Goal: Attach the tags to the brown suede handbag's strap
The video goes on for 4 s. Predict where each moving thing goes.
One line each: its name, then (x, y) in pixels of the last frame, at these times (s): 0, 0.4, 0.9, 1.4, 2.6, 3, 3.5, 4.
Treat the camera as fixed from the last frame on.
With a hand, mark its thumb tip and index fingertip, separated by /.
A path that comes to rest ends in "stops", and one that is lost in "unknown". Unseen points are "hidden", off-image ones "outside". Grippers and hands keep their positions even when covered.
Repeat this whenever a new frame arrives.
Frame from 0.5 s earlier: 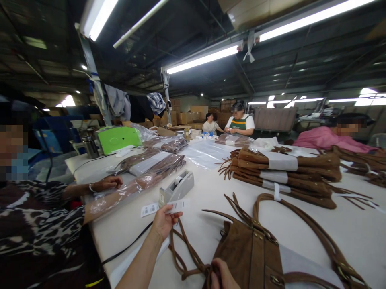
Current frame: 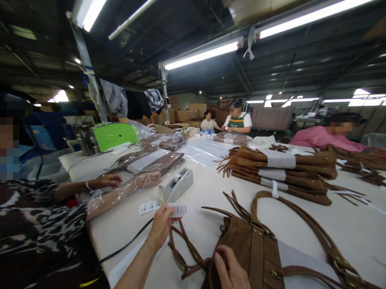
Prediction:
grey-white rectangular barcode tag: (177, 210) (188, 223) (204, 236) (252, 287) hidden hidden outside outside
left hand: (176, 208)/(175, 207) (183, 220)/(183, 220) (197, 231)/(196, 233) (240, 263)/(236, 266) (251, 228)/(258, 223) (248, 228)/(257, 226) (245, 223)/(250, 226) (244, 220)/(249, 223)
right hand: (216, 251)/(214, 248) (206, 229)/(206, 225) (229, 240)/(227, 241) (344, 232)/(336, 230) (269, 226)/(263, 228) (256, 223)/(252, 224) (267, 243)/(263, 238) (293, 278)/(280, 257)

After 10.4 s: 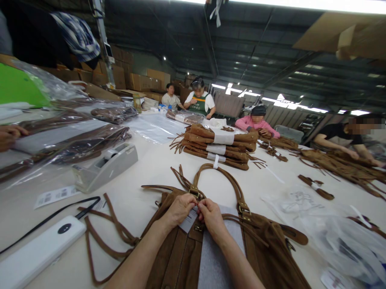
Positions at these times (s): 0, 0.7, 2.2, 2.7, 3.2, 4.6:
grey-white rectangular barcode tag: (189, 220) (190, 219) (184, 207) stops
right hand: (200, 204)/(199, 208) (199, 205)/(198, 209) (347, 283)/(358, 288) (364, 288)/(367, 279) outside/(365, 280) outside/(250, 268)

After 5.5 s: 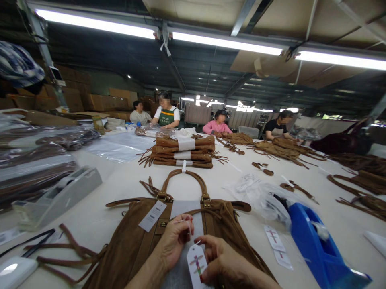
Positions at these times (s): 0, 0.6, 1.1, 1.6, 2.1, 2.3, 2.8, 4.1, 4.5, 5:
white tag with cross print: (198, 268) (201, 269) (205, 267) (204, 267) (202, 269) (199, 272) (186, 269) (179, 246) (182, 236) (181, 227)
left hand: (191, 224)/(191, 220) (178, 220)/(181, 218) (187, 225)/(180, 232) (185, 238)/(184, 236) (182, 220)/(178, 225) (178, 214)/(173, 221) (184, 224)/(179, 227) (152, 190)/(156, 192) (158, 200)/(157, 200) (156, 204)/(158, 198)
right hand: (203, 284)/(195, 247) outside/(195, 263) (211, 286)/(198, 257) (213, 288)/(198, 261) outside/(196, 266) outside/(194, 270) (182, 245)/(176, 221) (167, 213)/(166, 221) (171, 205)/(169, 213) (166, 201)/(165, 207)

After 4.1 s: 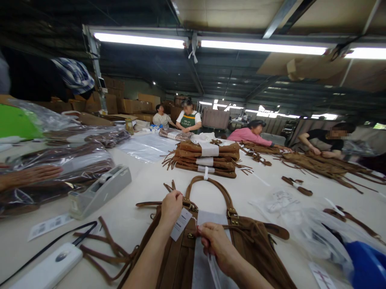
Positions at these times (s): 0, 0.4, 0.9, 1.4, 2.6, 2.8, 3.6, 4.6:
white tag with cross print: (213, 269) (215, 256) (209, 243) (204, 234) (190, 229) (182, 224) (186, 218) (186, 215)
left hand: (181, 197)/(184, 199) (184, 208)/(183, 206) (182, 211)/(184, 205) (182, 211)/(185, 204) (177, 207)/(181, 207) (175, 205)/(180, 207) (174, 202)/(176, 202) (177, 198)/(173, 200)
right hand: (200, 227)/(198, 235) (201, 217)/(199, 226) (192, 210)/(192, 216) (189, 208)/(190, 209) (186, 210)/(186, 207) (188, 214)/(186, 207) (187, 211)/(187, 202) (184, 211)/(189, 204)

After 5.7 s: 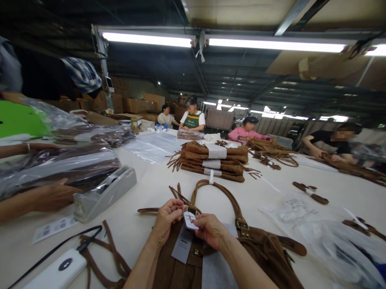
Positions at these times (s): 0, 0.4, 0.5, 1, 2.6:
white tag with cross print: (191, 220) (186, 223) stops
left hand: (183, 211)/(182, 205) (186, 229)/(185, 221) (185, 232)/(186, 225) (183, 245)/(193, 228) (172, 243)/(180, 219)
right hand: (194, 223)/(194, 219) (190, 226)/(194, 217) (190, 226)/(195, 216) (189, 225)/(193, 216) (190, 221)/(187, 214)

